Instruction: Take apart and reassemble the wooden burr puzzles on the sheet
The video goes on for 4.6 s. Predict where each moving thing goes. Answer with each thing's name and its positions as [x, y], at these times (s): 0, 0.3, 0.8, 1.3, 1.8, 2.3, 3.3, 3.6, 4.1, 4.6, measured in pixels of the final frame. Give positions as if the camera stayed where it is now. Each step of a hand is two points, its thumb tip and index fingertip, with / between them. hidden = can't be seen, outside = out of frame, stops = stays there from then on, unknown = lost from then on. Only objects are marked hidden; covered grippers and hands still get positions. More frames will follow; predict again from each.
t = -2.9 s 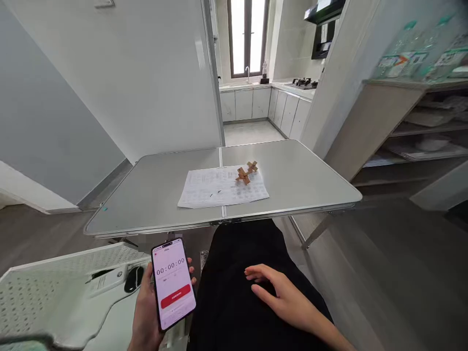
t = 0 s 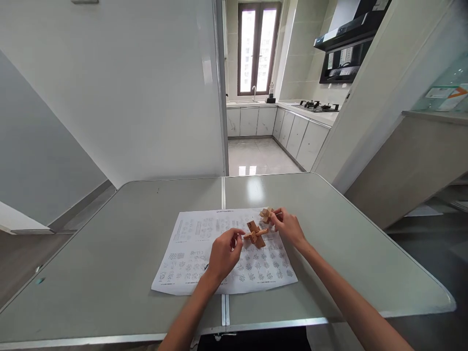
white instruction sheet: [224, 251] [224, 250] [240, 246] [252, 240] [250, 240] [254, 244] [255, 238] [259, 247] [260, 248] [263, 249]
light wooden burr puzzle: [267, 214] [271, 220] [277, 211] [289, 204] [288, 209] [295, 202] [310, 189] [297, 198] [305, 200] [247, 227]
dark wooden cross puzzle: [255, 234] [256, 234] [269, 230] [283, 227] [279, 227] [285, 217] [295, 201] [287, 208] stops
left hand: [242, 237]/[247, 237] [258, 243]/[252, 228] [282, 247]/[261, 216] [292, 241]/[283, 216] [253, 238]/[251, 216] [253, 252]/[252, 226] [268, 265]/[275, 250] [278, 278]/[283, 259] [280, 265]/[277, 249] [248, 234]/[246, 216]
right hand: [271, 213]/[273, 218] [276, 218]/[277, 222] [285, 214]/[282, 211] [295, 209]/[294, 205] [294, 213]/[290, 212] [301, 205]/[297, 207] [315, 193]/[312, 194] [304, 199]/[301, 201] [309, 203]/[308, 202] [255, 227]/[250, 222]

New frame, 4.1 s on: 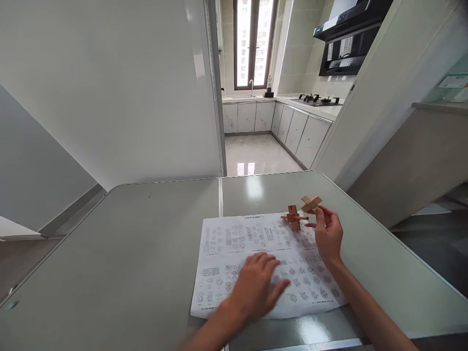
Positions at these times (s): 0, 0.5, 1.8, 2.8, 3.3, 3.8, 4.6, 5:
light wooden burr puzzle: [312, 205] [248, 236] [246, 240] stops
left hand: [288, 284]/[283, 264] [250, 248]/[247, 225] [249, 253]/[246, 232] [248, 244]/[249, 242] [245, 241]/[251, 245] [242, 237]/[250, 240] [243, 239]/[243, 238] [243, 241]/[240, 236]
right hand: [317, 210]/[315, 207] [258, 238]/[252, 232] [254, 246]/[250, 242] [254, 251]/[250, 246] [253, 251]/[249, 246] [251, 250]/[249, 243] [253, 247]/[251, 246] [253, 247]/[254, 249]

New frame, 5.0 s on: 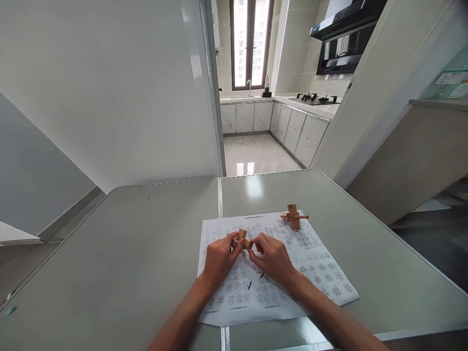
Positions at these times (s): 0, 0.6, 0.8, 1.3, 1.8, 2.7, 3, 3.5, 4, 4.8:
left hand: [242, 241]/[240, 236] [241, 240]/[239, 237] [240, 238]/[240, 238] [237, 236]/[239, 235] [241, 238]/[247, 237] [243, 240]/[242, 241] [240, 239]/[240, 241] [235, 236]/[234, 235] [227, 229]/[229, 234] [246, 252]/[245, 237]
right hand: [252, 247]/[254, 249] [252, 247]/[253, 249] [252, 247]/[252, 250] [255, 242]/[260, 245] [256, 239]/[258, 238] [253, 245]/[252, 243] [248, 255]/[246, 250] [246, 260]/[243, 256] [257, 239]/[257, 236] [250, 246]/[245, 243]

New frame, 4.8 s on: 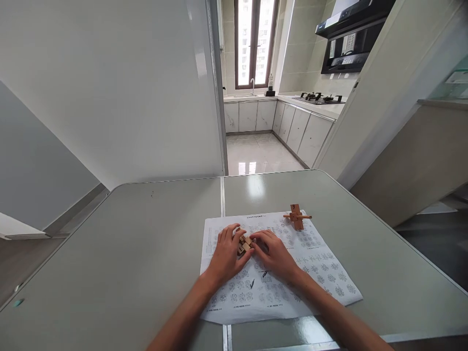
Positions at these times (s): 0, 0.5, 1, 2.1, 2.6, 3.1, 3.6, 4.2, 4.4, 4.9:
light wooden burr puzzle: [244, 245] [222, 229] [207, 223] stops
dark wooden cross puzzle: [296, 217] [296, 217] [298, 215] [248, 238] [247, 239] stops
left hand: [249, 249]/[248, 234] [229, 231]/[229, 226] [216, 225]/[211, 217] [252, 247]/[253, 230] [251, 249]/[249, 227] [256, 254]/[248, 225] [258, 257]/[249, 227] [258, 258]/[248, 229] [258, 258]/[248, 229] [255, 256]/[245, 227]
right hand: [253, 244]/[249, 240] [272, 220]/[268, 223] [293, 212]/[285, 216] [256, 250]/[264, 267] [256, 243]/[256, 256] [255, 240]/[254, 246] [256, 238]/[253, 240] [256, 240]/[252, 241] stops

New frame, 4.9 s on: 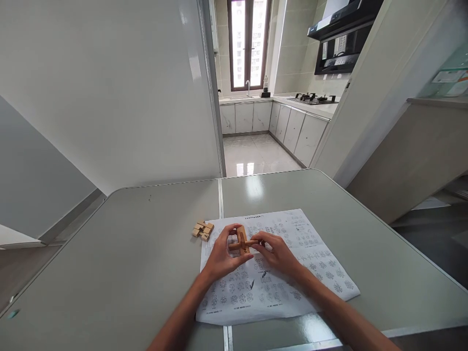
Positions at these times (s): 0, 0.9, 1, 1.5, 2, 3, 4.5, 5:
dark wooden cross puzzle: [244, 242] [246, 243] [244, 241] [246, 245] [247, 246] [242, 240] [229, 224] [243, 234]
left hand: [254, 257]/[243, 228] [257, 262]/[245, 229] [255, 257]/[243, 226] [257, 263]/[248, 227] [260, 268]/[248, 227] [255, 256]/[242, 223] [223, 223]/[230, 232] [239, 232]/[243, 241]
right hand: [254, 243]/[251, 246] [254, 242]/[251, 242] [257, 238]/[252, 236] [255, 240]/[258, 254] [256, 239]/[255, 251] [250, 250]/[246, 252] [255, 240]/[251, 244] [255, 245]/[253, 247]

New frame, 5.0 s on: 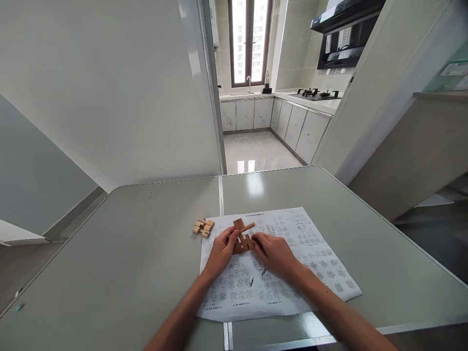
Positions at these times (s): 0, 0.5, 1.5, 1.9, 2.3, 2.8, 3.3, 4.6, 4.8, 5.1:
dark wooden cross puzzle: [243, 232] [246, 235] [244, 232] [245, 229] [227, 218] [254, 244] [253, 257] [238, 247] [229, 248] hidden
dark notched wooden slat: [241, 248] [241, 248] [241, 248] [241, 248] [241, 248] [241, 248] [241, 248] [236, 237] [225, 237] [211, 237]
dark slotted wooden slat: hidden hidden hidden hidden [245, 248] [259, 224] [251, 232] [235, 230] [223, 226] [218, 225]
left hand: [239, 230]/[242, 239] [243, 234]/[248, 240] [237, 231]/[243, 225] [237, 231]/[244, 226] [224, 226]/[231, 222] [246, 241]/[245, 248] [244, 245]/[244, 251] [247, 246]/[248, 232] [238, 238]/[235, 228] [242, 242]/[244, 237]
right hand: [255, 242]/[253, 245] [252, 243]/[251, 247] [250, 247]/[258, 257] [251, 247]/[259, 257] [248, 255]/[260, 263] [263, 227]/[259, 230] [259, 232]/[252, 234] stops

